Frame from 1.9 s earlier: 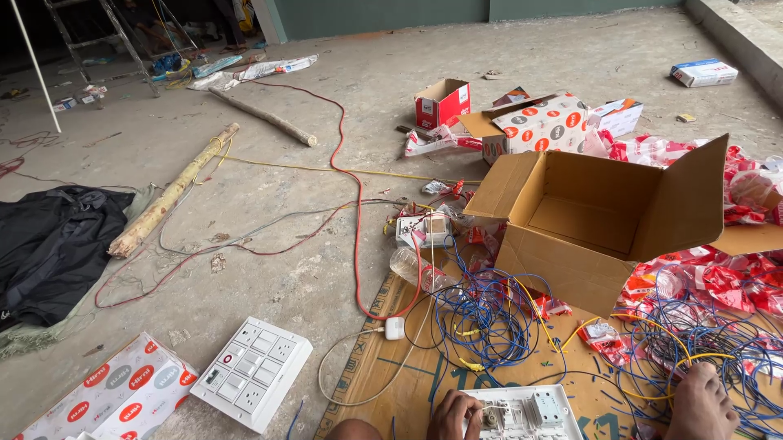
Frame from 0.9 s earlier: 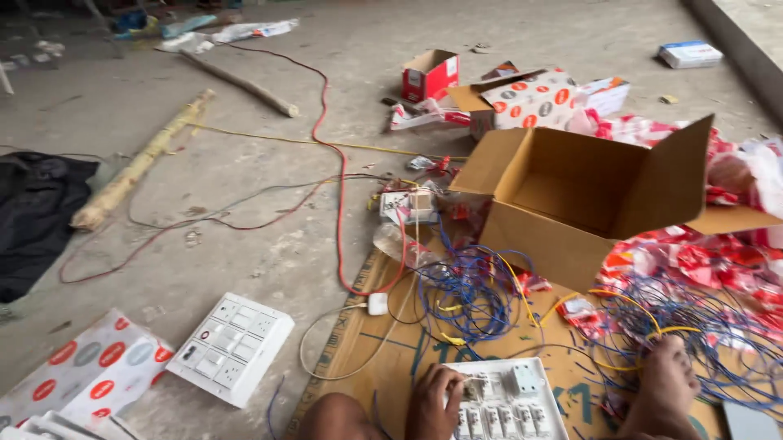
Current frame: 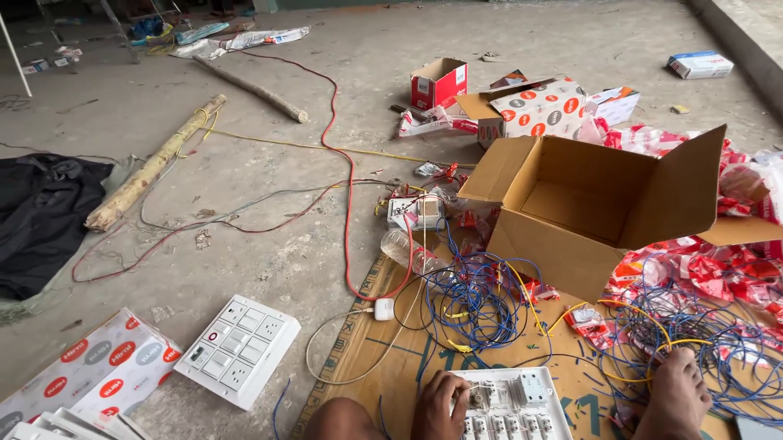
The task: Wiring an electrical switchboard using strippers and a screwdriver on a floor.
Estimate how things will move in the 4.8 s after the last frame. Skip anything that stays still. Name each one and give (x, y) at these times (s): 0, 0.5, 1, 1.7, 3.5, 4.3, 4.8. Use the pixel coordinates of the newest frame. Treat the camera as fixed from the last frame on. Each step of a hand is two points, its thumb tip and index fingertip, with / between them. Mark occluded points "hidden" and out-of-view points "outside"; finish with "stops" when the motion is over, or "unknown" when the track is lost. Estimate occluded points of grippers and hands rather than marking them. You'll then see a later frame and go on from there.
long blue wire: hidden hidden (440, 333) (444, 339) (477, 365) outside outside
left hand: (466, 391)/(463, 390) (471, 388)/(469, 387) (473, 381)/(469, 378) (458, 359)/(458, 357) (480, 374)/(473, 372) outside outside
right hand: (647, 393)/(685, 356) outside/(659, 399) outside outside outside outside outside

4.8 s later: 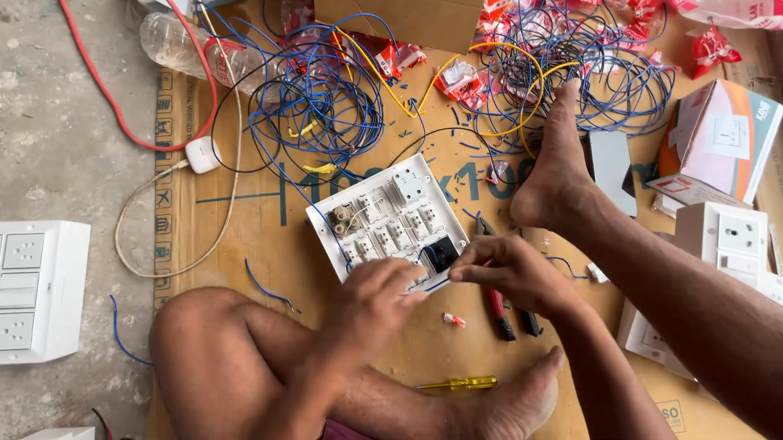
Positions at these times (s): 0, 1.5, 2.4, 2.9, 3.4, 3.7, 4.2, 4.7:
red-handled pliers: (502, 291) (479, 295) (428, 307) (430, 300) (435, 318) (432, 290) (437, 281) (502, 242)
long blue wire: (422, 288) (358, 250) (329, 274) (345, 255) (362, 254) (339, 269) (361, 254) (364, 264)
left hand: (422, 293)/(417, 269) (403, 272)/(399, 283) (401, 294)/(397, 299) (404, 276)/(404, 283) (394, 316)/(399, 336) (439, 293)/(409, 288) (439, 276)/(393, 300) (426, 302)/(408, 306)
right hand: (457, 272)/(458, 275) (463, 320)/(459, 309) (439, 349)/(443, 322) (437, 342)/(441, 309) (443, 314)/(441, 273) (433, 314)/(443, 297) (437, 304)/(447, 300) (505, 265)/(519, 245)

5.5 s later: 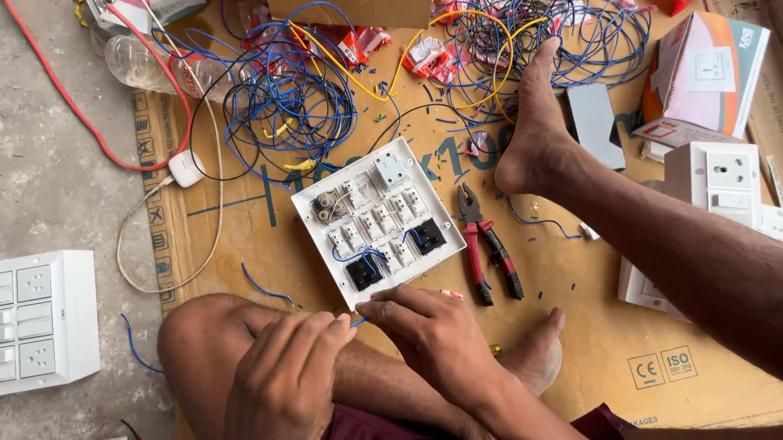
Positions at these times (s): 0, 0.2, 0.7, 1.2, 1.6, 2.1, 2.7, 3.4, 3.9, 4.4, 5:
open white switchboard: (378, 224) (378, 224) (378, 224) (378, 224) (378, 224) (378, 224) (357, 212) (344, 211) (342, 214) (336, 219) (330, 221)
yellow screwdriver: (494, 350) (494, 350) (494, 350) (494, 350) (494, 350) (452, 333) (422, 237) (367, 221) (372, 224) (372, 234) (324, 239)
long blue wire: (356, 323) (367, 322) (367, 320) (398, 285) (353, 244) (386, 238) (352, 242) (346, 246) stops
left hand: (343, 339)/(341, 319) (356, 339)/(353, 346) (345, 332)/(361, 357) (321, 319)/(341, 353) (415, 276)/(426, 249) (416, 235)/(424, 230) (408, 235)/(418, 231) (409, 234)/(416, 232) stops
right hand: (383, 326)/(363, 311) (389, 324)/(374, 306) (384, 324)/(374, 306) (399, 300)/(407, 294) (457, 314)/(475, 300) (477, 354)/(467, 343) (487, 277)/(492, 253) (465, 251)/(454, 235) (456, 244)/(472, 225) (465, 251)/(474, 226) (440, 256)/(424, 237)

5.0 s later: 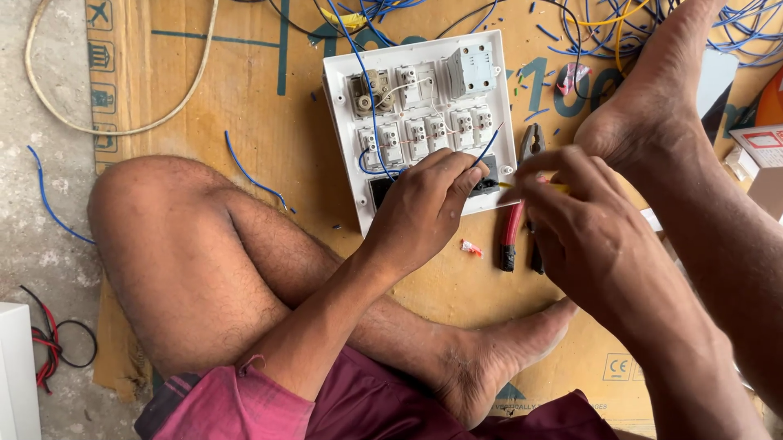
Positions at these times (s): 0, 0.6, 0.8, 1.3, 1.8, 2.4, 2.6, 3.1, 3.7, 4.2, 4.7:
open white switchboard: (420, 128) (422, 129) (421, 126) (427, 128) (454, 129) (492, 112) (489, 111) (491, 114) (472, 109) (465, 112) (462, 112)
yellow screwdriver: (536, 187) (546, 186) (534, 186) (542, 188) (583, 212) (586, 197) (586, 195) (595, 170) (574, 170) (561, 196) (596, 183)
long blue wire: (382, 159) (382, 158) (383, 158) (387, 156) (425, 169) (587, 115) (586, 118) (572, 127) (540, 131) (539, 132) (542, 101)
left hand: (481, 170)/(476, 174) (480, 169)/(472, 175) (480, 170)/(476, 173) (481, 171)/(477, 174) (501, 182)/(494, 164) (513, 177)/(527, 147) (511, 200)/(524, 160) (513, 191)/(527, 155) (520, 177)/(520, 159) (516, 180)/(512, 161) (514, 174)/(510, 163)
right hand: (527, 217)/(517, 187) (529, 213)/(554, 172) (531, 223)/(525, 191) (534, 202)/(547, 184) (537, 201)/(551, 173) (555, 159)/(559, 163) (545, 158)/(551, 164) (543, 153)/(552, 162) (528, 155)/(539, 162) (522, 160)/(532, 175) (563, 177)/(572, 149)

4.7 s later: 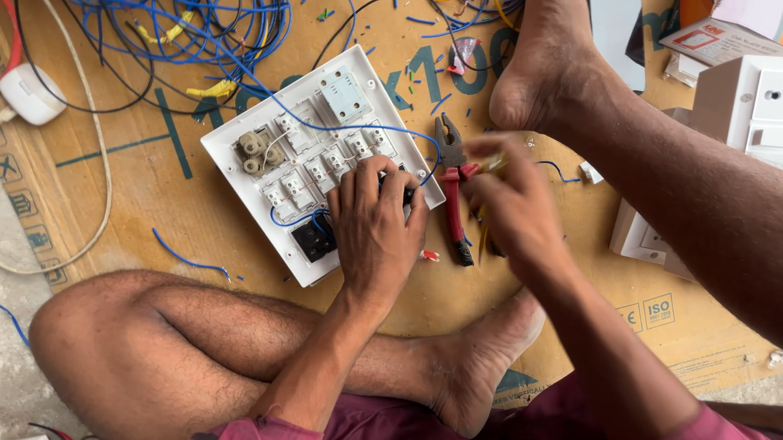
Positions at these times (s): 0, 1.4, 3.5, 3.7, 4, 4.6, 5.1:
open white switchboard: (322, 165) (323, 161) (281, 59) (281, 59) (281, 59) (296, 170) (322, 176)
yellow screwdriver: (487, 183) hidden hidden hidden hidden outside outside
long blue wire: (404, 131) (404, 131) (404, 131) (404, 131) (404, 131) (404, 131) (381, 228)
right hand: (466, 181)/(465, 151) (437, 211)/(396, 184) unknown

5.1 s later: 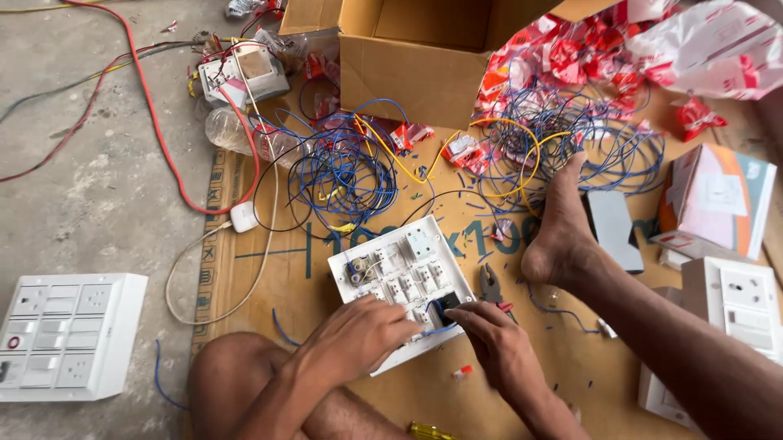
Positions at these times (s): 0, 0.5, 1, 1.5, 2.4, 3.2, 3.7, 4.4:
red-handled pliers: (494, 301) (494, 301) (497, 302) (578, 290) (421, 352) (424, 356) (414, 397) (457, 407)
long blue wire: (431, 330) (411, 342) (375, 336) (374, 324) (367, 304) (365, 296) (341, 290) (220, 212)
left hand: (395, 336)/(411, 332) (358, 347)/(373, 340) (358, 343)/(378, 330) (381, 330)/(379, 317) (402, 330)/(388, 306) (402, 330)/(390, 314) (377, 328)/(376, 318) (132, 220)/(125, 215)
right hand: (582, 148)/(509, 177) (475, 335)/(454, 311) (489, 339)/(512, 290) (515, 323)/(515, 324) (419, 387)/(429, 360) (420, 384)/(419, 362) (594, 148)/(520, 172) (595, 156)/(536, 184)

